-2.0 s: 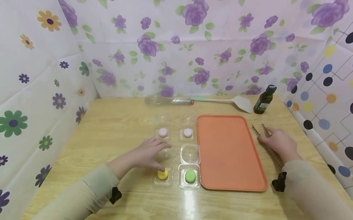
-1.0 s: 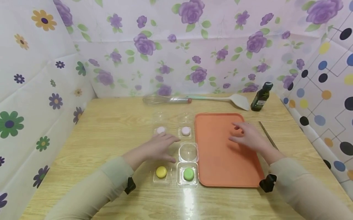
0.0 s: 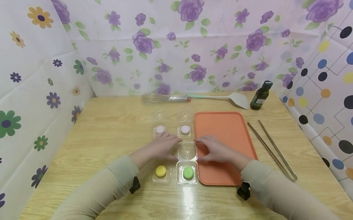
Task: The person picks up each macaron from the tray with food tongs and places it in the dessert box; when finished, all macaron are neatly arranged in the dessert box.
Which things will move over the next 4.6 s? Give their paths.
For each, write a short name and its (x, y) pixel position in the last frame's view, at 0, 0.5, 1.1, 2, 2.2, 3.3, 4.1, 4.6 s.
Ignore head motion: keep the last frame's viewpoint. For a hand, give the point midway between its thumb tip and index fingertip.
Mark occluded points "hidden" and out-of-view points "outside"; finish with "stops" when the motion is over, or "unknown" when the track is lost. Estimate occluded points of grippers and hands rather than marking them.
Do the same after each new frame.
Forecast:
clear plastic dessert box lid: (187, 151) (186, 147) stops
left hand: (178, 149) (177, 145) (178, 143) (178, 141) (178, 141) (179, 141) (182, 147) (181, 144)
right hand: (193, 149) (192, 145) (192, 143) (190, 140) (189, 140) (189, 136) (191, 138) (189, 144)

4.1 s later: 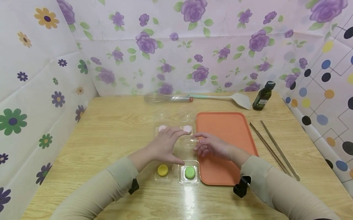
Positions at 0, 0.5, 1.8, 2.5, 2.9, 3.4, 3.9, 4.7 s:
clear plastic dessert box lid: (186, 145) (187, 144) (189, 165) (190, 172) (190, 170) (189, 168) stops
left hand: (184, 146) (183, 143) (185, 162) (184, 170) (185, 168) (183, 167) stops
right hand: (193, 138) (191, 143) (193, 163) (194, 170) (193, 168) (191, 167) (191, 166) (188, 165)

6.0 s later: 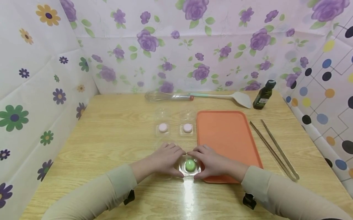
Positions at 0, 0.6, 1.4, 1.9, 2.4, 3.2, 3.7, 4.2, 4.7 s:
clear plastic dessert box lid: (163, 148) (163, 148) (163, 148) (164, 147) (165, 142) (166, 143) (163, 141) stops
left hand: (182, 164) (172, 153) (159, 143) (161, 143) (164, 139) (163, 142) (161, 138) (161, 138) (162, 142)
right hand: (188, 164) (182, 152) (170, 144) (170, 144) (169, 142) (169, 142) (167, 136) (167, 130) (166, 134)

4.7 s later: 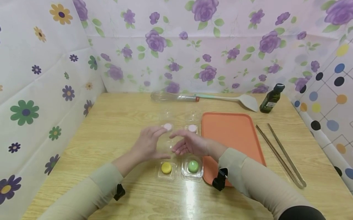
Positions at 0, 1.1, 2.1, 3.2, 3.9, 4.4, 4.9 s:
clear plastic dessert box lid: (167, 143) (168, 153) (167, 166) (165, 163) stops
left hand: (168, 142) (165, 150) (162, 165) (161, 161) (162, 156) (174, 135) (181, 122)
right hand: (171, 134) (168, 151) (168, 164) (170, 159) (189, 144) (197, 133) (201, 122)

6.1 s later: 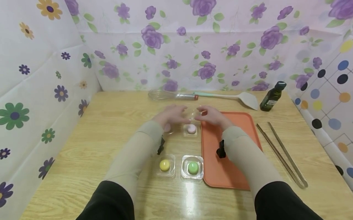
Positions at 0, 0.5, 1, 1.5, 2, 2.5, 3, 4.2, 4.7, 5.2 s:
clear plastic dessert box lid: (191, 114) (192, 110) (190, 110) (190, 111) (189, 112) (190, 113) (189, 116) (191, 122) (191, 127) (191, 128)
left hand: (187, 113) (185, 110) (186, 110) (186, 110) (187, 111) (186, 112) (188, 115) (185, 121) (184, 125) (184, 126)
right hand: (194, 113) (194, 112) (192, 111) (195, 106) (192, 106) (193, 106) (193, 109) (191, 122) (191, 127) (191, 127)

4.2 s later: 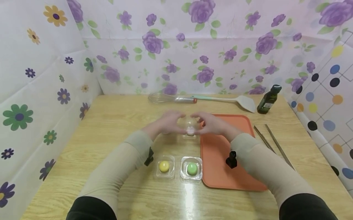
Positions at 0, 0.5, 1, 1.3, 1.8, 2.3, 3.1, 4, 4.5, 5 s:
left hand: (184, 123) (183, 127) (183, 128) (184, 129) (182, 128) (175, 127) (158, 115) (159, 115) (157, 114) (161, 116)
right hand: (190, 124) (190, 128) (190, 129) (190, 130) (190, 129) (188, 122) (173, 115) (167, 117) (170, 118) (170, 121)

